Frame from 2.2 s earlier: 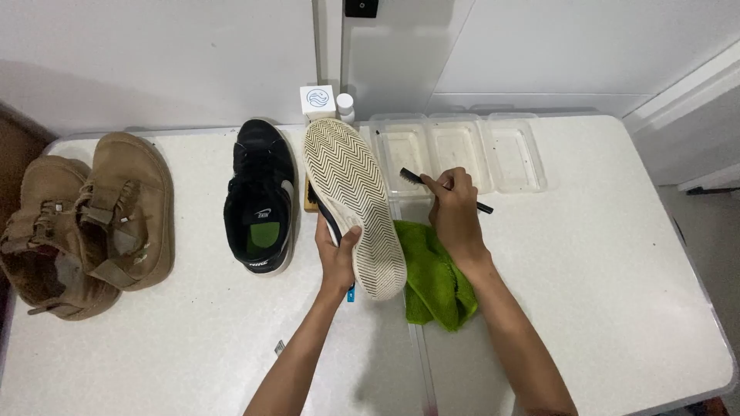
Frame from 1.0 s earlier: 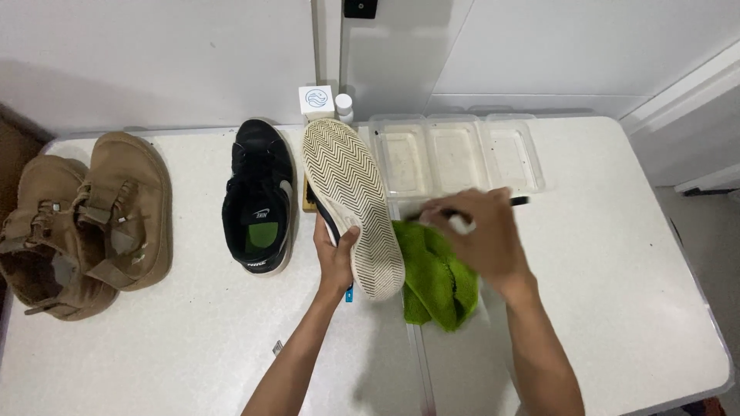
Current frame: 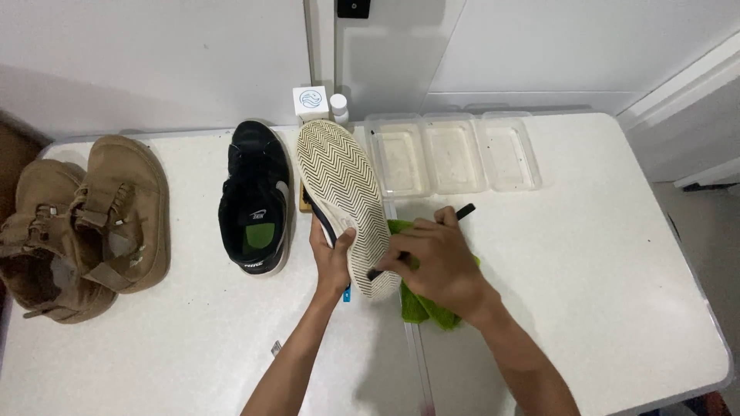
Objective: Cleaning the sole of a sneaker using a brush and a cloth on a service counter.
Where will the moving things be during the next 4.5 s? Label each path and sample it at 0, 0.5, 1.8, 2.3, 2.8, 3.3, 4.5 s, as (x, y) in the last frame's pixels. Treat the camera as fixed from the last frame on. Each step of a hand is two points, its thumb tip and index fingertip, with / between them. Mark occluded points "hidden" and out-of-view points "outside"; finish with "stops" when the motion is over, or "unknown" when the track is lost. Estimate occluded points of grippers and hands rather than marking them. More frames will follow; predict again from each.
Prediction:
thin black brush: (421, 243) (426, 235) (413, 240) (421, 232) (412, 241) (413, 241) (432, 228)
right hand: (376, 259)/(395, 267) (383, 254)/(398, 257) (371, 257)/(395, 267) (375, 252)/(394, 258) (369, 264)/(390, 271) (368, 267)/(393, 273) (388, 247)/(411, 253)

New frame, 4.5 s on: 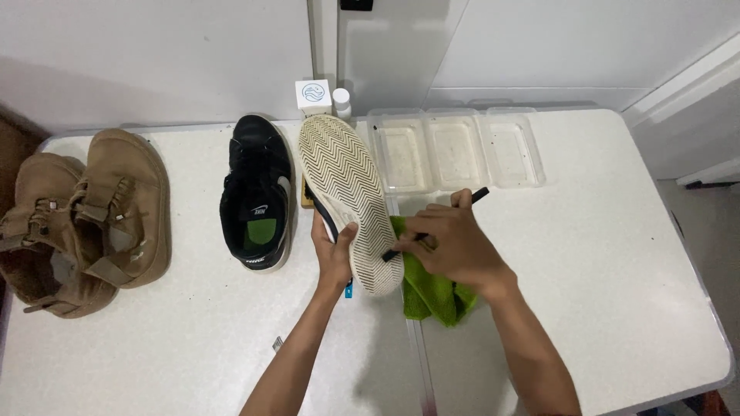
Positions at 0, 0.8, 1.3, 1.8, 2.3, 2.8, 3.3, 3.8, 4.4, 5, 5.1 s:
thin black brush: (436, 224) (445, 218) (447, 222) (443, 220) (446, 217) (441, 223) (436, 222) (415, 239) (421, 238) (448, 220) (454, 222)
right hand: (392, 242)/(414, 249) (405, 232)/(420, 242) (410, 242)/(427, 247) (410, 236)/(423, 244) (408, 234)/(422, 241) (396, 240)/(421, 248) (391, 240)/(410, 243) (372, 259)/(392, 263) (375, 259)/(396, 265) (408, 240)/(425, 244) (417, 242)/(433, 247)

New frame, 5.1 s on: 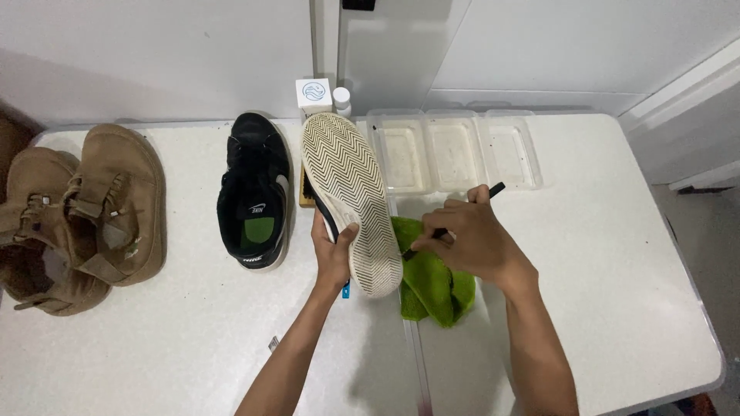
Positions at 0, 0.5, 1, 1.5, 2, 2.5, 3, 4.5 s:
thin black brush: (453, 222) (447, 223) (409, 244) (423, 238) (439, 204) (452, 221) (453, 221) (462, 228)
right hand: (416, 242)/(432, 247) (409, 245)/(424, 250) (362, 270)/(383, 268) (379, 260)/(394, 261) (432, 202)/(420, 194) (450, 222)/(448, 214) (455, 214)/(449, 212) (434, 273)/(423, 253)

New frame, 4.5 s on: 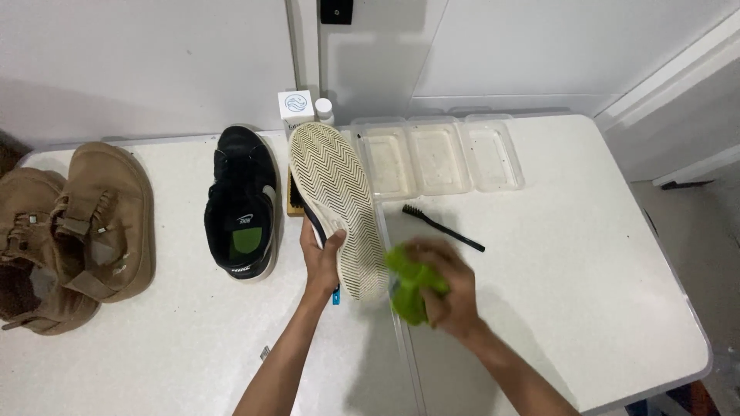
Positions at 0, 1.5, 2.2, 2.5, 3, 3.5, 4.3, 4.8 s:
thin black brush: (445, 229) (445, 229) (445, 229) (445, 229) (438, 226) (437, 211) (421, 187) (419, 191)
green cloth: (412, 283) (374, 264) (384, 305) (411, 297) (418, 278) stops
left hand: (345, 227)/(323, 193) (311, 213)/(321, 191) (317, 216)/(320, 193) (323, 232)/(321, 196) (339, 221)/(319, 189) stops
right hand: (418, 275)/(407, 255) (343, 250)/(352, 242) (351, 313)/(347, 304) (375, 321)/(382, 315) (441, 218)/(442, 206) (435, 216)/(429, 211) (409, 174)/(401, 179) (408, 179)/(402, 181)

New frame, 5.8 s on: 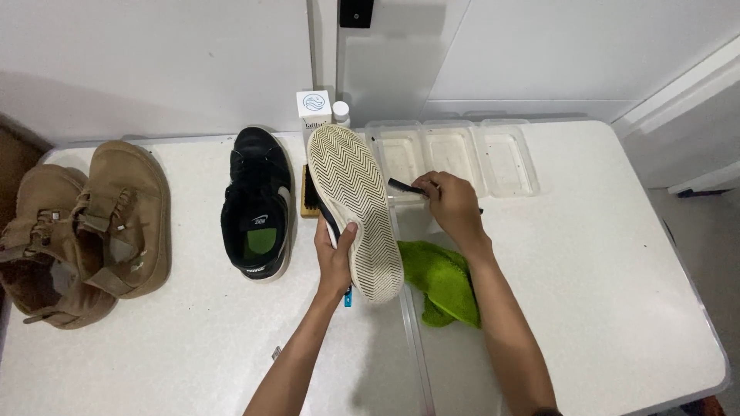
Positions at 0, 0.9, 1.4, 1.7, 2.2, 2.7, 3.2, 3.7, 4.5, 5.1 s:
thin black brush: (435, 195) (406, 242) (407, 246) (415, 249) (407, 250) (407, 249) (418, 255) (419, 257) (407, 248) (429, 261)
right hand: (422, 181)/(416, 184) (369, 274)/(387, 273) (364, 277)/(379, 271) (375, 282)/(388, 278) (365, 279)/(376, 276) (366, 275)/(375, 276) (377, 276)/(382, 281) (377, 279)/(378, 281) (365, 263)/(388, 276) (406, 265)/(410, 287)

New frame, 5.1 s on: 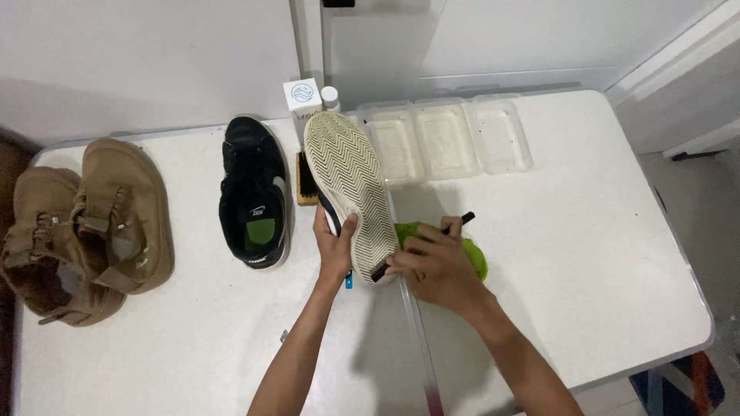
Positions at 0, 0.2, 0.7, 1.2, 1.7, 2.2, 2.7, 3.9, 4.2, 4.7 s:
thin black brush: (423, 246) (430, 236) (437, 226) (425, 237) (428, 230) (435, 224) (438, 222) (432, 167) stops
right hand: (402, 250)/(407, 270) (404, 245)/(409, 262) (404, 234)/(413, 253) (388, 249)/(406, 261) (387, 242)/(417, 258) (400, 235)/(423, 250) (415, 236)/(425, 252) (415, 159)/(411, 160) stops

